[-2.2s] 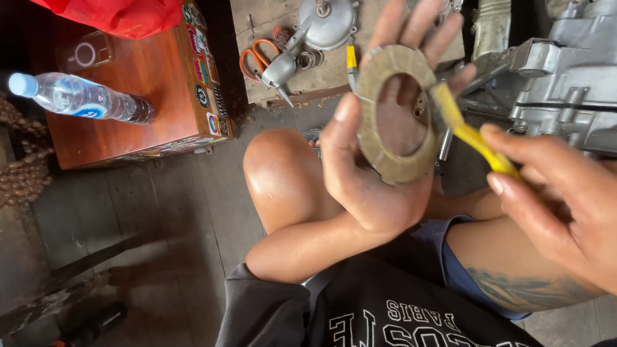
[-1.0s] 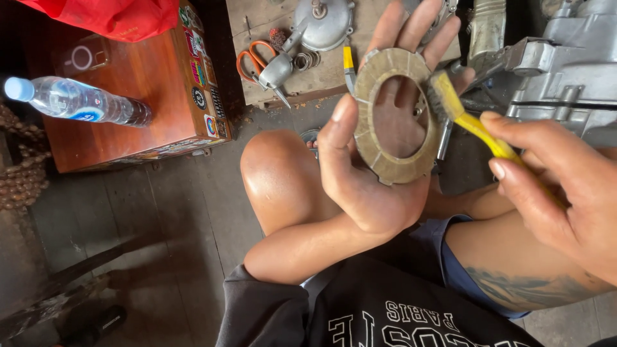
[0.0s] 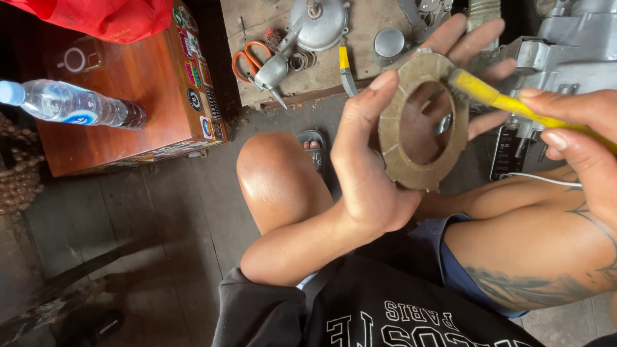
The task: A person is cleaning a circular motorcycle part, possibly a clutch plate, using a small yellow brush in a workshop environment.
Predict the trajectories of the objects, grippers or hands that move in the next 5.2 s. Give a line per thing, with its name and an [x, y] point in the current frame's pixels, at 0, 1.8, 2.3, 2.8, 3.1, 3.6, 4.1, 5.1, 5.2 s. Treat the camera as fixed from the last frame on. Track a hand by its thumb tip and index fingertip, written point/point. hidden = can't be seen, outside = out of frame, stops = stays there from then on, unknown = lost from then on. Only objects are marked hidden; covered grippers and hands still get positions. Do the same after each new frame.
ring-shaped clutch plate: [424, 122] [469, 144] [474, 152] [465, 148] [454, 136] [444, 120] [477, 182] [394, 103] [407, 112]
small yellow brush: [521, 110] hidden hidden hidden [552, 91] [478, 167] [553, 136] [427, 167] [432, 151]
left hand: [396, 78]/[469, 23] [457, 80]/[538, 63] [460, 83]/[537, 74] [448, 82]/[530, 63] [427, 70]/[511, 47] [399, 59]/[447, 56] [476, 84]/[560, 92] [344, 65]/[410, 18] [354, 67]/[419, 21]

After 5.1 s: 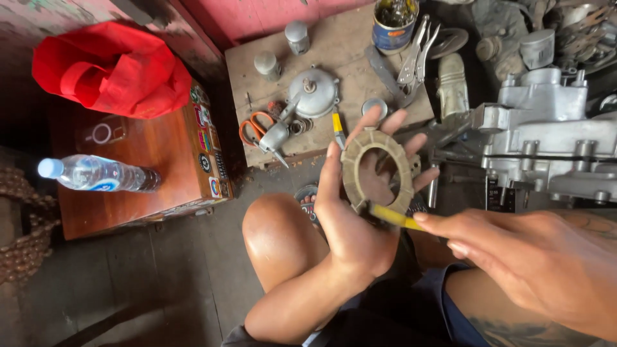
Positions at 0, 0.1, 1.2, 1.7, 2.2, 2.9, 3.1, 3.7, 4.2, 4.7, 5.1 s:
ring-shaped clutch plate: [378, 174] [389, 181] [373, 175] [366, 183] [372, 187] [382, 186] [374, 184] [376, 187] [383, 189] [378, 183] [377, 184]
small yellow brush: [415, 224] [417, 210] [423, 218] [416, 225] [432, 218] [420, 222] [444, 214] [435, 237] [422, 228] [430, 233] [441, 232]
left hand: [336, 148]/[384, 112] [343, 150]/[391, 113] [320, 151]/[382, 114] [315, 167]/[377, 116] [328, 174]/[383, 119] [335, 166]/[390, 116] [329, 163]/[382, 117] [334, 171]/[385, 121] [338, 173]/[386, 124] [333, 164]/[386, 119] [331, 161]/[383, 120]
right hand: [457, 255]/[418, 220] [456, 244]/[417, 206] [462, 233]/[429, 206] [450, 226]/[426, 212] [465, 212]/[440, 202] [454, 220]/[429, 208] [478, 211]/[455, 200] [472, 244]/[441, 218] [463, 242]/[433, 215] [471, 251]/[436, 221] [487, 247]/[451, 221]

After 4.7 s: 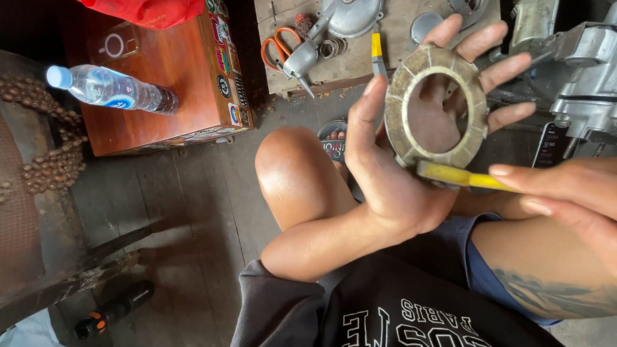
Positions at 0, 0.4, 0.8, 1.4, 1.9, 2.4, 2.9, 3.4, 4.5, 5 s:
ring-shaped clutch plate: [436, 113] [435, 113] [430, 109] [472, 132] [478, 143] [476, 139] [489, 136] [489, 136] [494, 144] [491, 142]
small yellow brush: [482, 181] [493, 182] [528, 162] [493, 172] [512, 145] [504, 153] [525, 131] [537, 116] [529, 143] [519, 173]
left hand: [381, 80]/[464, 20] [378, 78]/[460, 21] [379, 77]/[462, 7] [405, 98]/[514, 21] [417, 105]/[519, 23] [410, 103]/[515, 11] [420, 88]/[535, 14] [418, 79]/[543, 16] [452, 60]/[575, 52] [447, 60]/[567, 49]
right hand: [530, 206]/[492, 168] [551, 204]/[509, 170] [541, 174]/[526, 151] [548, 188]/[510, 156] [564, 169]/[539, 127] [562, 171]/[537, 127] [568, 162]/[549, 127] [573, 157]/[547, 119] [566, 130]/[558, 141] unknown

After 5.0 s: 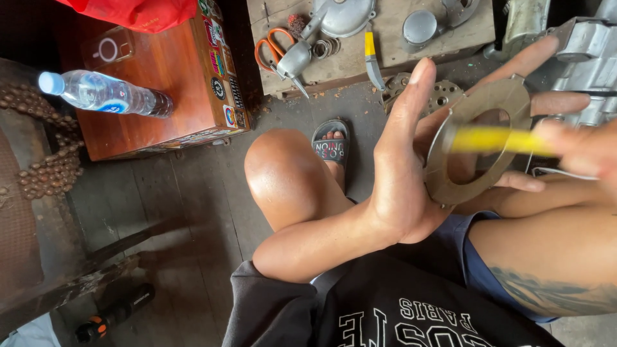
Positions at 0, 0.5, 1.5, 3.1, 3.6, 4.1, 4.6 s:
ring-shaped clutch plate: [477, 142] [460, 130] [422, 116] [423, 118] [394, 114] [386, 129] [393, 142]
small yellow brush: [512, 170] [502, 200] [487, 185] [483, 178] [490, 167] [496, 155] [476, 154]
left hand: [428, 62]/[552, 47] [383, 63]/[522, 21] [338, 83]/[439, 4] [341, 77]/[448, 3] [323, 97]/[394, 4] [349, 134]/[373, 22] [372, 162]/[373, 45]

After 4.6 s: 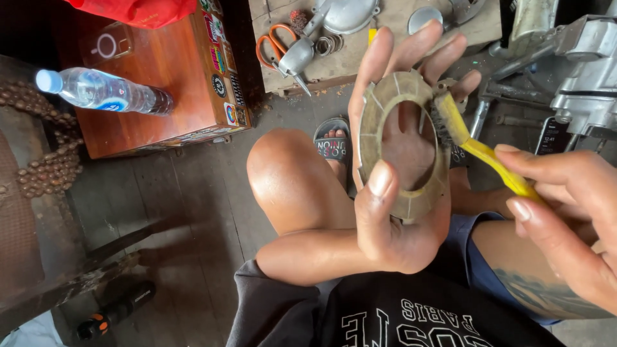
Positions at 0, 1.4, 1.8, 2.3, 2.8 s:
ring-shaped clutch plate: [405, 145] [413, 154] [406, 142] [414, 154] [396, 139]
small yellow brush: [485, 155] [498, 149] [484, 162] [489, 159] [484, 188]
left hand: [384, 167]/[384, 41] [395, 183]/[396, 50] [379, 160]/[387, 41] [403, 186]/[386, 57] [376, 169]/[361, 37]
right hand: [521, 213]/[506, 158] [531, 211]/[522, 149] [517, 226]/[502, 163] [520, 220]/[505, 165] [523, 252]/[500, 190]

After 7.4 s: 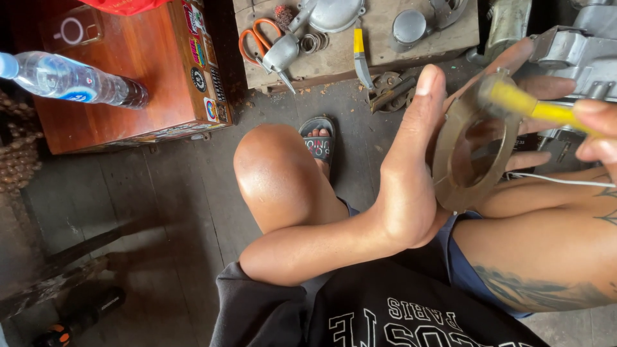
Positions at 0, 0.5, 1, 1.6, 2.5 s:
ring-shaped clutch plate: [476, 143] [477, 137] [420, 119] [420, 131] [435, 125]
small yellow brush: [548, 113] [503, 178] [476, 187] [470, 190] [469, 185]
left hand: [432, 70]/[534, 48] [431, 70]/[535, 42] [351, 89]/[444, 11] [352, 107]/[440, 25] [377, 87]/[471, 19]
right hand: [555, 173]/[537, 151] [533, 165]/[551, 178] [524, 216]/[505, 182] [528, 207]/[489, 186] [524, 243]/[498, 189]

